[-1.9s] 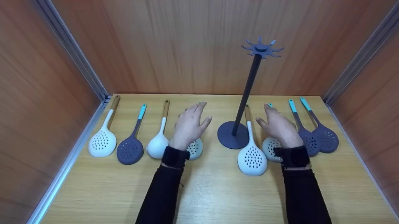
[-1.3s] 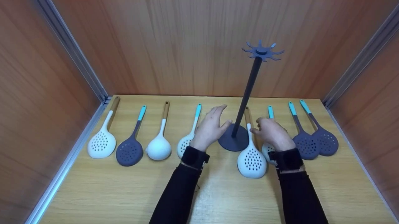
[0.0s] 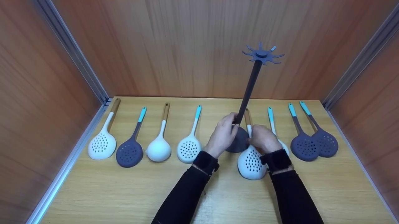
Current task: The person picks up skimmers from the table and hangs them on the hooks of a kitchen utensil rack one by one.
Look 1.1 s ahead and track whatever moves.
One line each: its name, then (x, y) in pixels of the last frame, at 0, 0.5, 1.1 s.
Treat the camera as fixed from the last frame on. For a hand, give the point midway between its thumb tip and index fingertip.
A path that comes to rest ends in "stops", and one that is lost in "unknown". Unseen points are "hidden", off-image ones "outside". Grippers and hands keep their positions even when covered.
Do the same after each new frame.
white skimmer with wooden handle: (251, 148) (256, 141) (261, 132)
right hand: (246, 141) (252, 133) (256, 123)

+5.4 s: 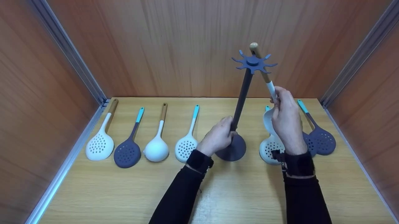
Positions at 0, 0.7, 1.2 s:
white skimmer with wooden handle: (273, 94) (269, 96) (264, 98)
right hand: (272, 95) (268, 97) (262, 98)

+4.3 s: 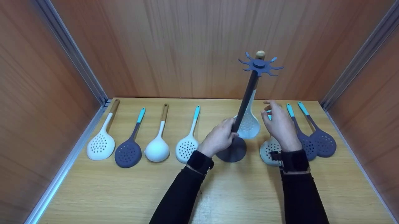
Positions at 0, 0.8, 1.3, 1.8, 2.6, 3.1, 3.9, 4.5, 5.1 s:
pale gray skimmer with turquoise handle: (271, 141) (271, 141) (271, 141) (271, 141) (270, 135) (270, 134) (272, 125) (271, 117) (272, 116)
right hand: (260, 107) (262, 113) (265, 118) (268, 123) (266, 137) (269, 138) (272, 121) (268, 114) (268, 110)

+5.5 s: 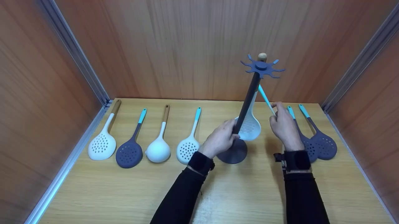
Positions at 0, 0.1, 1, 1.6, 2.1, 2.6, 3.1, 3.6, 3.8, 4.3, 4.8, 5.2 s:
pale gray skimmer with turquoise handle: (275, 115) (275, 115) (280, 105) (281, 101) (281, 100) (282, 99) (283, 98) (283, 99) (283, 99) (282, 101) (277, 102) (274, 102)
right hand: (270, 111) (270, 110) (277, 102) (278, 99) (278, 98) (279, 96) (281, 95) (281, 96) (281, 96) (280, 98) (275, 98) (272, 99)

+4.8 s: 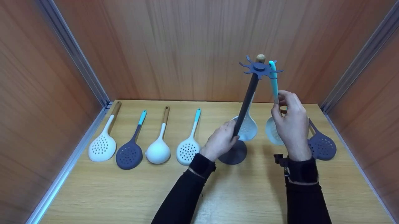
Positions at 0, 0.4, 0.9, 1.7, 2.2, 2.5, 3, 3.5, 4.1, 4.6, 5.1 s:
pale gray skimmer with turquoise handle: (276, 103) (273, 103) (271, 103) stops
right hand: (274, 99) (271, 100) (268, 100) (265, 100) (273, 98) (278, 99) (294, 105) (296, 109) (296, 117) (294, 124) (290, 130)

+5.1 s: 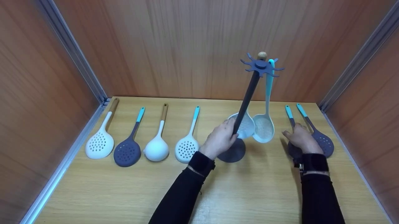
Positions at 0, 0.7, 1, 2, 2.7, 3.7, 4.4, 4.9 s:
dark skimmer with turquoise handle: (295, 131) (295, 130) (296, 130) (296, 124) (298, 117) (300, 109) (301, 103) (301, 100)
right hand: (288, 128) (286, 131) (284, 131) (292, 119) (292, 113) (297, 107) (299, 103) (299, 102)

